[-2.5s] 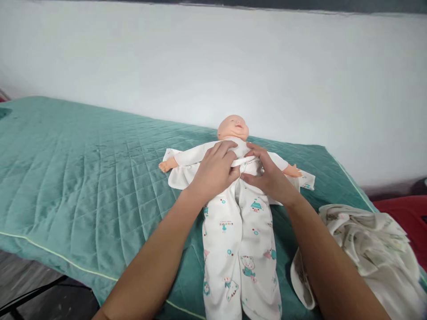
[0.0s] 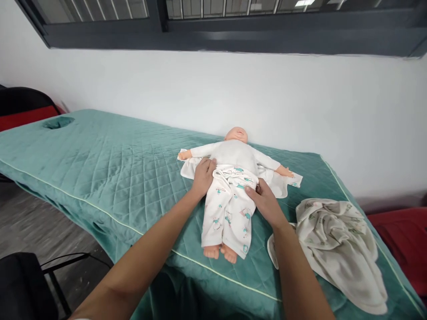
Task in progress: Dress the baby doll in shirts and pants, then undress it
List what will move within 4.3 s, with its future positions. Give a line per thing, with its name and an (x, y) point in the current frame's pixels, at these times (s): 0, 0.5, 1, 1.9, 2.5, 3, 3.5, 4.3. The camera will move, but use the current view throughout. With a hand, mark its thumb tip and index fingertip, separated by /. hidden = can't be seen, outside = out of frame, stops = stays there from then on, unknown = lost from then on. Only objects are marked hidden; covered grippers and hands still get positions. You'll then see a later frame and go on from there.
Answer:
white baby pants with teal print: (230, 206) (229, 201) (228, 207) (225, 207) (227, 209) (223, 214) (223, 217) (224, 222)
left hand: (215, 159)/(214, 171) (218, 156)/(216, 167) (214, 173)/(209, 187) (215, 174)/(213, 181) (214, 196)/(207, 204) (215, 201)/(209, 200) (216, 248)/(212, 208) (218, 237)/(210, 215)
right hand: (245, 185)/(248, 185) (241, 187)/(247, 184) (242, 186)/(250, 188) (237, 187)/(247, 201) (240, 186)/(245, 194) (236, 207)/(241, 218) (236, 202)/(242, 212) (220, 247)/(230, 230)

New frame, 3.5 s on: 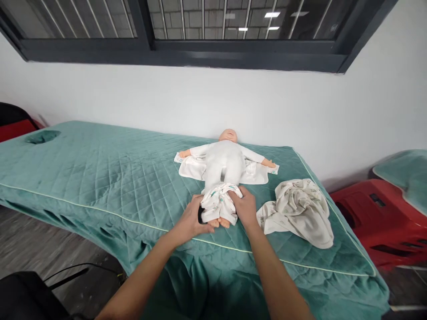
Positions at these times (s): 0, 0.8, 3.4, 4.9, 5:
white baby pants with teal print: (220, 203) (220, 206) (209, 203) (170, 183) (170, 183)
left hand: (217, 226)/(210, 197) (217, 218)/(209, 203) (186, 147)/(169, 151) (217, 158)/(223, 162) (216, 155)/(222, 159)
right hand: (228, 189)/(234, 197) (220, 223)/(226, 211) (237, 162)/(246, 158) (228, 138)/(240, 139) (227, 137)/(238, 138)

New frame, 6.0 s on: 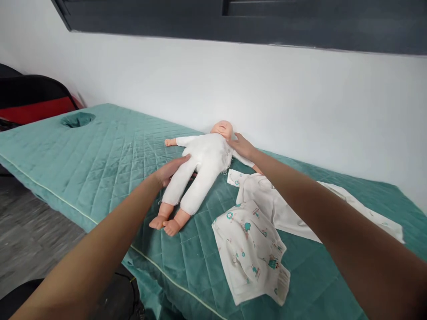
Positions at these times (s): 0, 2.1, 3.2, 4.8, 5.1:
baby doll: (207, 154) (212, 162) stops
white baby pants with teal print: (250, 251) (356, 289) hidden hidden outside
white baby shirt with teal print: (290, 210) outside hidden hidden hidden
left hand: (195, 158)/(199, 167) (319, 284)/(329, 249) unknown
right hand: (230, 140)/(234, 139) outside/(328, 280) (335, 301)/(316, 264) (343, 308)/(325, 276) outside/(373, 298)

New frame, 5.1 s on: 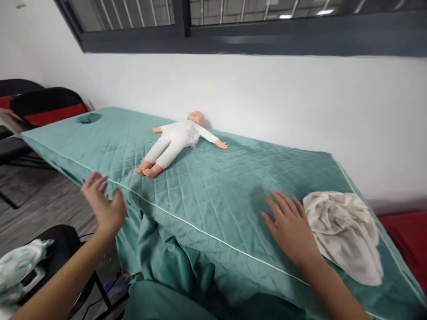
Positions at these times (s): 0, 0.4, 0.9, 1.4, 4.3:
plain cream baby shirt: (347, 247) (329, 237) (267, 201) (235, 192) (237, 187)
crumpled cream baby pants: (335, 216) (338, 209) (250, 171) (229, 173) hidden
left hand: (119, 190)/(106, 177) (231, 189)/(237, 182) (238, 184)/(236, 173) (234, 181)/(226, 166) (214, 173)/(220, 171)
right hand: (266, 211)/(264, 200) (337, 211)/(361, 197) (251, 175)/(261, 157) (237, 183)/(241, 163) unknown

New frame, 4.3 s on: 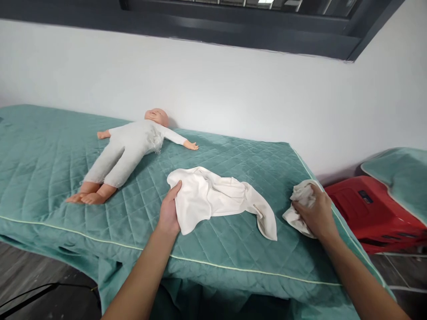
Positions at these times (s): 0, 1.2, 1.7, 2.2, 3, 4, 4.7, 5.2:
plain cream baby shirt: (213, 196) (215, 196) (209, 195) (207, 193) (266, 212) (225, 213) (226, 213) (227, 206)
left hand: (185, 182)/(192, 177) (187, 183)/(190, 177) (176, 170)/(177, 174) (185, 163)/(180, 153) (185, 144)/(200, 133) (209, 186)/(207, 181) (206, 187)/(201, 181) (210, 175)/(202, 169)

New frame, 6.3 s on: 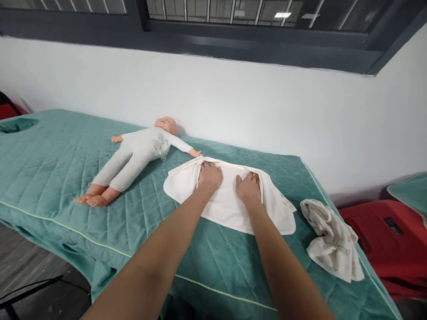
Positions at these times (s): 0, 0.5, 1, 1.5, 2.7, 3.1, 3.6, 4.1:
left hand: (218, 167)/(209, 163) (219, 170)/(209, 163) (219, 173)/(210, 164) (219, 175)/(211, 167) (209, 223)/(210, 220) (180, 194)/(182, 194) (176, 173)/(171, 177) (166, 165)/(167, 166)
right hand: (241, 176)/(253, 173) (238, 178)/(251, 174) (236, 181)/(249, 176) (234, 187)/(247, 180) (242, 235)/(241, 227) (236, 216)/(235, 220) (200, 175)/(207, 166) (199, 177)/(207, 168)

